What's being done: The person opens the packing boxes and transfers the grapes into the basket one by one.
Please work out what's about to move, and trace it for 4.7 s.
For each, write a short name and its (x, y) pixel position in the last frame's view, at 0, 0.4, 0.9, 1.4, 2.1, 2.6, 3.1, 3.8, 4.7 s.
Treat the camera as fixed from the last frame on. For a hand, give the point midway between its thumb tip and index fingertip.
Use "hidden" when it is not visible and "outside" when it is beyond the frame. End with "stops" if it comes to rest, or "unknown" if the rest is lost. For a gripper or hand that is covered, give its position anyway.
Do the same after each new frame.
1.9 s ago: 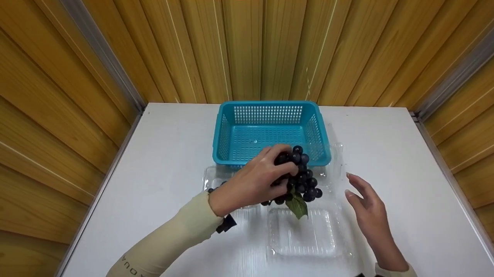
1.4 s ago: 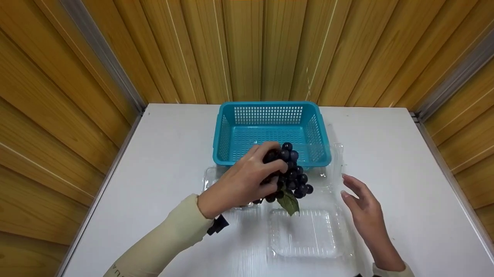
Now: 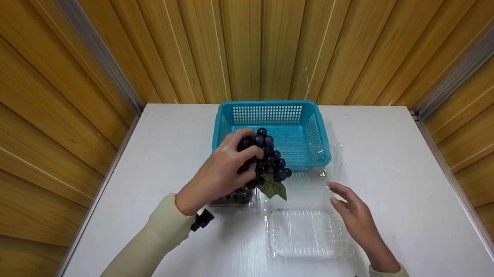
black grape bunch with green leaf: (262, 161) (256, 155) (250, 150) (244, 144) (239, 139) (236, 132) (240, 128) (246, 126) (254, 132)
left hand: (261, 163) (255, 158) (249, 152) (242, 145) (238, 138) (238, 131) (243, 127) (250, 124) (258, 129)
right hand: (334, 191) (332, 193) (333, 195) (333, 198) (331, 200) (332, 200) (330, 201) stops

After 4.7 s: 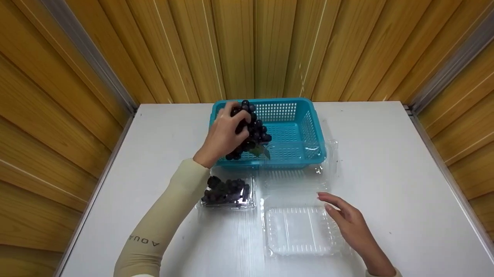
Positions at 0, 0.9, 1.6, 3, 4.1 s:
black grape bunch with green leaf: (249, 131) (250, 137) (250, 140) (248, 142) (237, 139)
left hand: (252, 128) (255, 134) (257, 139) (256, 134) (248, 139)
right hand: (326, 202) (327, 202) (326, 203) (325, 202) (315, 199)

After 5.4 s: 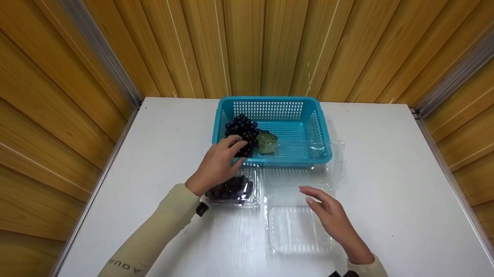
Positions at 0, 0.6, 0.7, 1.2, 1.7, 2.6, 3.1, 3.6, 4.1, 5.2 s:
left hand: (250, 153) (248, 160) (248, 162) (244, 168) (243, 173) (244, 185) (242, 190) stops
right hand: (307, 196) (300, 195) (299, 195) (292, 195) (286, 195) (278, 196) stops

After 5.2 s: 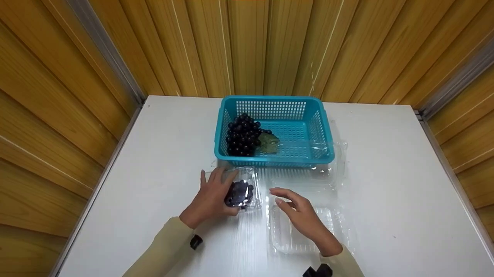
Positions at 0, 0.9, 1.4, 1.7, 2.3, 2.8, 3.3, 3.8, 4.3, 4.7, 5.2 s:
small clear plastic clamshell box: (233, 191) (234, 191) (236, 191) (237, 192) (239, 192) (242, 191) (243, 190) (244, 190) (245, 190) (246, 194) (245, 195)
dark purple grape bunch: (235, 194) (235, 194) (237, 194) (237, 195) (239, 195) (242, 195) (242, 194) (243, 193) (245, 193) (244, 196) (242, 197)
left hand: (243, 192) (242, 189) (243, 191) (243, 192) (245, 192) (248, 192) (249, 190) (250, 190) (253, 189) (250, 186) (248, 186)
right hand: (277, 197) (271, 199) (266, 200) (264, 199) (262, 198) (264, 196) (267, 194) (271, 193) (274, 194) stops

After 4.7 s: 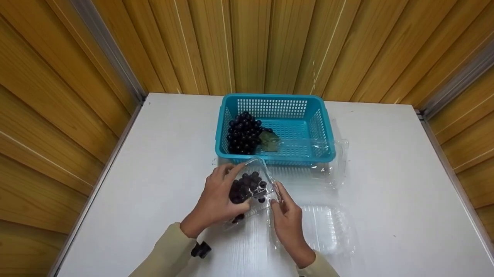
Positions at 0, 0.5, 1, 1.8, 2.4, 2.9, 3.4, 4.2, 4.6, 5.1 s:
small clear plastic clamshell box: (247, 192) (246, 193) (243, 193) (237, 198) (235, 198) (233, 201) stops
dark purple grape bunch: (245, 194) (243, 195) (240, 196) (235, 201) (233, 199) (230, 203) (232, 209) stops
left hand: (251, 184) (249, 184) (246, 182) (243, 185) (242, 186) (245, 192) (249, 195) (243, 195) (241, 192) (242, 180)
right hand: (279, 192) (276, 192) (270, 193) (265, 198) (265, 197) (262, 198) (264, 197) (267, 195) (268, 192) (271, 193)

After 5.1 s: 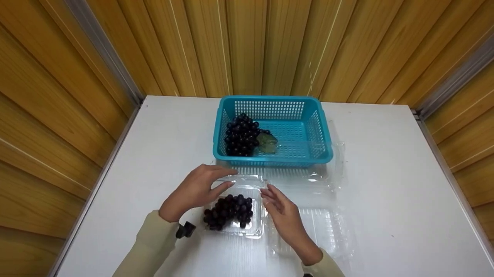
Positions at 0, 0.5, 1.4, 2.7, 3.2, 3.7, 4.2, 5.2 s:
left hand: (240, 182) (241, 170) (241, 159) (242, 159) (243, 174) (241, 198) (242, 211) (241, 219)

